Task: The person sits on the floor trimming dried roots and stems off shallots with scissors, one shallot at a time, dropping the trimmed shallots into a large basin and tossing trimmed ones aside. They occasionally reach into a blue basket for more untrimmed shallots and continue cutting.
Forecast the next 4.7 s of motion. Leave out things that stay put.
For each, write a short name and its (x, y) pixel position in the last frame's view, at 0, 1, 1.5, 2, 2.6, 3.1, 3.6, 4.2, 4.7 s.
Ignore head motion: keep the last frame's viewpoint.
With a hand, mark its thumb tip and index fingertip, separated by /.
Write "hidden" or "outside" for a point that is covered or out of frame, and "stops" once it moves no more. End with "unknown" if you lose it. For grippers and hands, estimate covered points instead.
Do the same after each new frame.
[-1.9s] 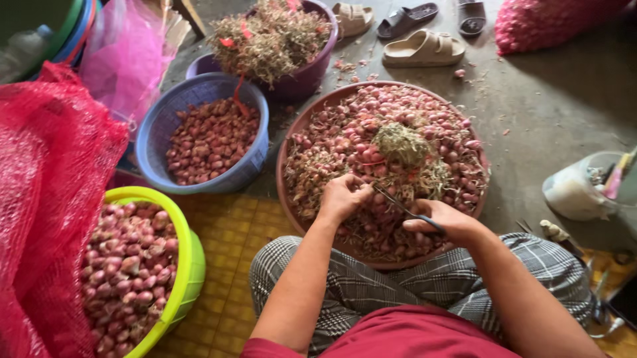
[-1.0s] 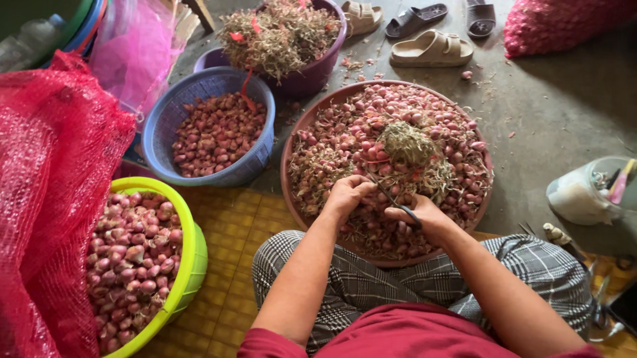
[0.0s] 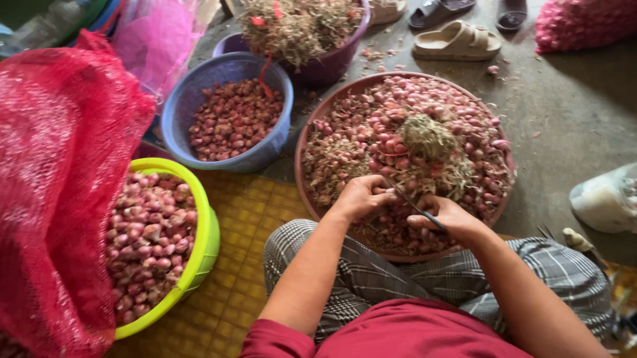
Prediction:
black-handled scissors: (418, 210) (438, 206) (417, 202) (419, 203) (425, 211) (406, 204) (415, 202) (404, 202) (426, 205)
left hand: (394, 197)/(391, 193) (395, 180)/(395, 163) (399, 184)/(390, 179) (383, 171)/(380, 170) (379, 180)/(370, 166) (384, 183)/(380, 179) (373, 169)/(371, 160) (383, 183)/(379, 183) (376, 182)/(375, 175)
right hand: (411, 219)/(417, 217) (431, 216)/(434, 213) (406, 209)/(414, 211) (407, 210)/(415, 208) (415, 219)/(421, 221) (397, 211)/(405, 214) (405, 208)/(401, 200) (393, 209)/(401, 210) (417, 215)/(421, 214)

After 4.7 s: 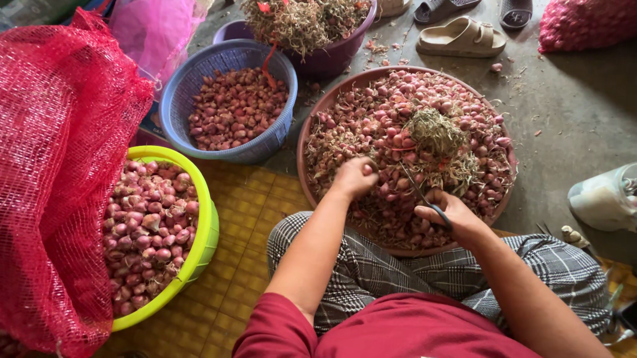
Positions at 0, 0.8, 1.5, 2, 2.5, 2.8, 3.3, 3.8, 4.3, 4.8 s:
black-handled scissors: (426, 201) (426, 207) (408, 199) (409, 199) (428, 210) (411, 198) (415, 194) (427, 195) (428, 204) (407, 200)
small pink shallot: (367, 169) (382, 173) (373, 171) (375, 172) (382, 175) (383, 178) (388, 176) (239, 58) hidden hidden
left hand: (376, 177)/(375, 170) (387, 180)/(381, 167) (390, 179)/(381, 174) (391, 182)/(381, 176) (390, 171)/(389, 168) (390, 174)/(387, 172) (396, 173)/(394, 171) (306, 91)/(268, 66) (387, 176)/(383, 168) (384, 179)/(379, 176)
right hand: (417, 210)/(421, 210) (420, 218)/(423, 216) (397, 207)/(408, 203) (396, 207)/(410, 202) (419, 216)/(424, 218) (401, 204)/(403, 202) (405, 201)/(407, 203) (418, 203)/(419, 200) (422, 216)/(419, 206) (398, 206)/(403, 207)

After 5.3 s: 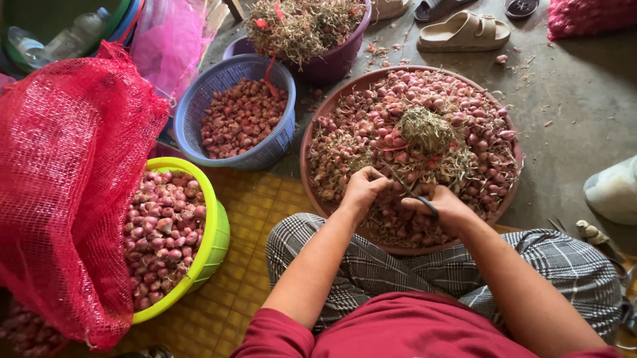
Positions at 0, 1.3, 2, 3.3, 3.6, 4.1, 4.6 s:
black-handled scissors: (414, 195) (427, 199) (426, 193) (447, 191) (447, 192) (444, 206) (445, 192)
left hand: (389, 180)/(385, 179) (395, 178)/(398, 183) (395, 187)/(399, 188) (382, 163)/(382, 169) (400, 174)/(394, 162) (395, 169)/(392, 168) (396, 170)/(398, 150)
right hand: (404, 201)/(408, 202) (415, 206)/(421, 201) (417, 202)/(418, 195) (432, 197)/(436, 194) (434, 199)/(436, 196) (429, 214)/(439, 215) (439, 205)/(442, 203)

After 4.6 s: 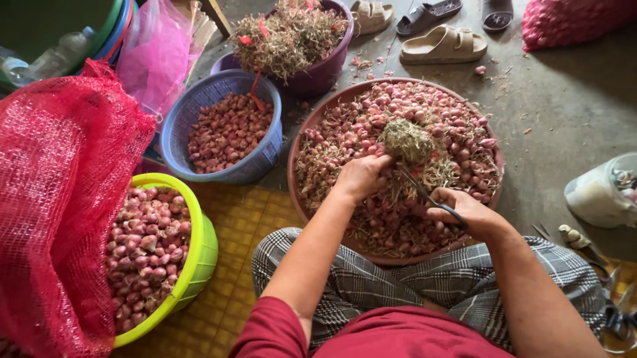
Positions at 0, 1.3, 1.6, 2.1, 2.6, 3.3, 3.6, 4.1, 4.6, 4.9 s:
black-handled scissors: (432, 201) (434, 210) (420, 206) (420, 202) (420, 200) (422, 199) (424, 199) stops
left hand: (384, 180)/(385, 160) (389, 182)/(383, 175) (391, 184)/(386, 182) (388, 182)/(389, 185) (389, 181)/(389, 184) (392, 181)/(393, 180) (395, 179)/(396, 180) (395, 177)/(396, 177) (393, 176)/(398, 176) (397, 178)/(403, 180)
right hand: (427, 213)/(430, 211) (425, 217)/(428, 218) (409, 211)/(414, 213) (405, 202)/(406, 204) (405, 199)/(405, 201) (407, 203)/(411, 200) (413, 207)/(417, 199) (413, 208)/(420, 199) (407, 212)/(419, 200) (410, 213)/(423, 201)

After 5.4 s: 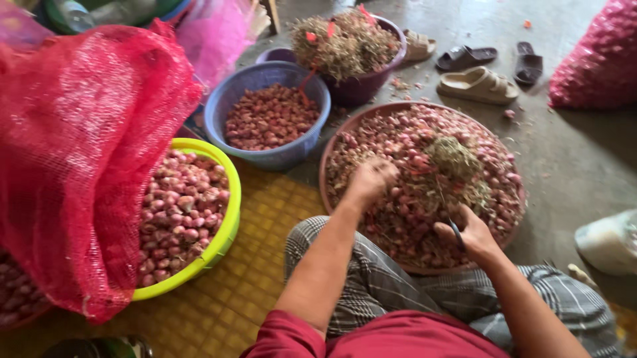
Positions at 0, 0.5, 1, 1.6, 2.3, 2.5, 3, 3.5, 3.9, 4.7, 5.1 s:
black-handled scissors: (451, 221) (453, 203) (559, 252) (609, 330) (612, 354) stops
blue-and-black-handled scissors: hidden hidden (593, 338) (593, 338) (593, 338) (593, 338) (588, 337) (602, 337) (616, 333) (478, 242) (463, 227)
left hand: (391, 170)/(395, 170) (446, 205)/(441, 196) (466, 239)/(469, 224) (459, 242)/(463, 238) (449, 242)/(454, 238) (440, 241)/(446, 237) (435, 241)/(440, 238) (436, 228)/(441, 225) (426, 228)/(430, 223) (459, 223)/(458, 222) (450, 215)/(445, 215)
right hand: (436, 226)/(444, 209) (437, 220)/(455, 209) (491, 280)/(508, 261) (562, 334)/(572, 325) (575, 344)/(584, 344) (605, 349)/(611, 349) (557, 342)/(584, 343) (573, 333)/(601, 333) (603, 331)/(612, 324) (487, 263)/(466, 250) (466, 246)/(460, 239)

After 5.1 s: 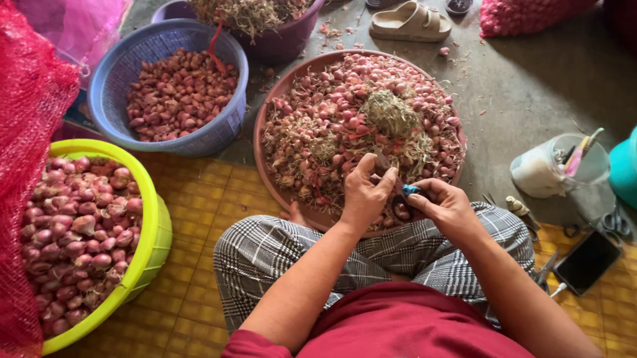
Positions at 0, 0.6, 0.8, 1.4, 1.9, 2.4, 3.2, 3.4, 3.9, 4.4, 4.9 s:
blue-and-black-handled scissors: (404, 189) (393, 185) (391, 186) (393, 179) (390, 179) (416, 180) (422, 193) (408, 180) (418, 184) (394, 162) (385, 146)
left hand: (395, 170)/(391, 171) (383, 164)/(379, 165) (379, 165)/(375, 167) (390, 178)/(389, 177) (394, 181)/(393, 173) (383, 157)/(382, 153) (391, 153)/(384, 149) (391, 158)/(384, 155) (357, 145)/(360, 142) (363, 132)/(357, 125) (363, 126)/(356, 117)
right hand: (414, 197)/(408, 190) (402, 200)/(400, 186) (398, 199)/(397, 186) (404, 195)/(401, 182) (401, 196)/(398, 181) (417, 200)/(412, 176) (424, 199)/(422, 199) (407, 187)/(403, 184) (416, 188)/(413, 192) (391, 168)/(395, 176) (382, 148)/(385, 160)

